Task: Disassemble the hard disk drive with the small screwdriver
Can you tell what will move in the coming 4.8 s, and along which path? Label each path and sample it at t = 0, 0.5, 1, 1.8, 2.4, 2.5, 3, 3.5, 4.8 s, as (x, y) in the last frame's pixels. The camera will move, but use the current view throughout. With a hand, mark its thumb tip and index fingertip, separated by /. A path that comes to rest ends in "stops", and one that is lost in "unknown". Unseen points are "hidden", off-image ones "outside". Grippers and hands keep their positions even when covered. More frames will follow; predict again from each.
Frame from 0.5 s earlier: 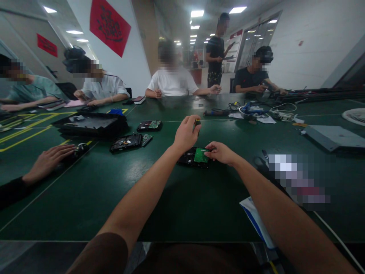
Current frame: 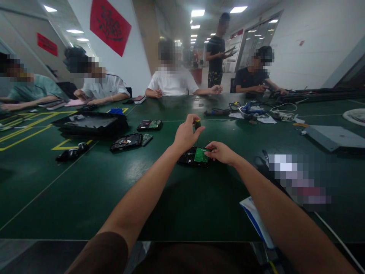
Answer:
small screwdriver with black and yellow handle: (197, 126) (198, 127) (198, 126) (198, 126) (199, 126) (198, 126) (197, 126) (197, 126) (216, 147)
left hand: (203, 128)/(200, 119) (202, 127)/(201, 119) (200, 127)/(203, 120) (199, 126)/(203, 119) (199, 125)/(202, 119) (198, 125)/(203, 119) (201, 126)/(201, 120) (201, 125)/(201, 119) (207, 127)/(205, 127)
right hand: (205, 154)/(206, 148) (205, 153)/(206, 149) (205, 153)/(206, 149) (205, 153)/(206, 149) (205, 153)/(206, 148) (205, 153)/(206, 149) (205, 153)/(206, 149) (204, 150)/(205, 149) (213, 147)/(210, 139)

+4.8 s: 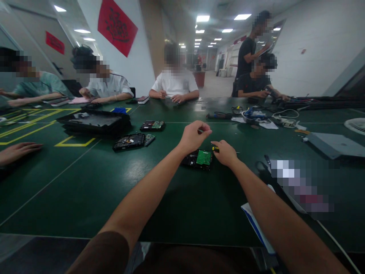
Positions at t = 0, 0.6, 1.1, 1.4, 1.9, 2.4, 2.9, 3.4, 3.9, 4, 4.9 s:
left hand: (210, 130)/(209, 130) (209, 130)/(208, 131) (205, 144)/(204, 141) (201, 162)/(202, 145) (202, 171)/(205, 153) stops
right hand: (215, 150)/(211, 142) (214, 150)/(213, 146) (216, 150)/(216, 148) (217, 149)/(216, 147) (210, 151)/(212, 151) (210, 152)/(212, 153) (212, 149)/(212, 150) (210, 151)/(212, 152) (210, 151)/(212, 152) stops

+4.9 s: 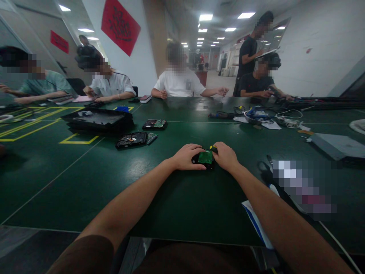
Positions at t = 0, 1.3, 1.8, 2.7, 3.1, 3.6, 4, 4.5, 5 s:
small screwdriver with black and yellow handle: (216, 150) (214, 149) (215, 150) (215, 152) (221, 147) (223, 137) (228, 134) (222, 137) (200, 128)
left hand: (204, 170)/(206, 151) (204, 163)/(206, 149) (205, 163)/(206, 149) (204, 164)/(206, 149) (202, 167)/(206, 146) (214, 171)/(200, 146) (195, 186)/(203, 148) (213, 159)/(204, 135) (200, 134)/(204, 122)
right hand: (213, 150)/(213, 149) (211, 150)/(211, 147) (212, 151)/(212, 149) (212, 152)/(212, 152) (217, 147)/(219, 145) (220, 140)/(222, 135) (222, 135)/(228, 133) (222, 132)/(226, 131) (206, 141)/(208, 138)

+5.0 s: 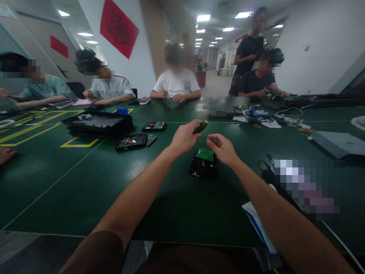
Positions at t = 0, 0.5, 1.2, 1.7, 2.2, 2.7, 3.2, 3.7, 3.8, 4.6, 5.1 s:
small screwdriver with black and yellow handle: (199, 129) (192, 123) (193, 125) (194, 128) stops
left hand: (199, 135)/(203, 122) (195, 129)/(197, 108) (197, 130)/(198, 112) (196, 131)/(195, 114) (198, 132)/(197, 114) stops
right hand: (206, 142)/(207, 138) (214, 134)/(214, 134) (201, 147)/(202, 147) (201, 150)/(202, 150) stops

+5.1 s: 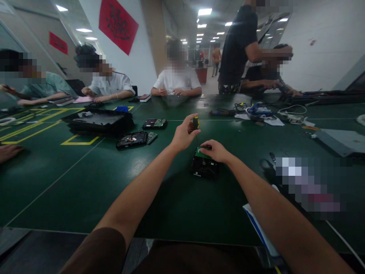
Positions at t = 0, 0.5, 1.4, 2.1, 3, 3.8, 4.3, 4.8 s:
left hand: (199, 132)/(198, 114) (199, 132)/(197, 115) (199, 133)/(199, 117) (203, 128)/(204, 123) (201, 122)/(203, 125) (198, 121)/(202, 125) (204, 122)/(201, 125) (203, 121)/(203, 127)

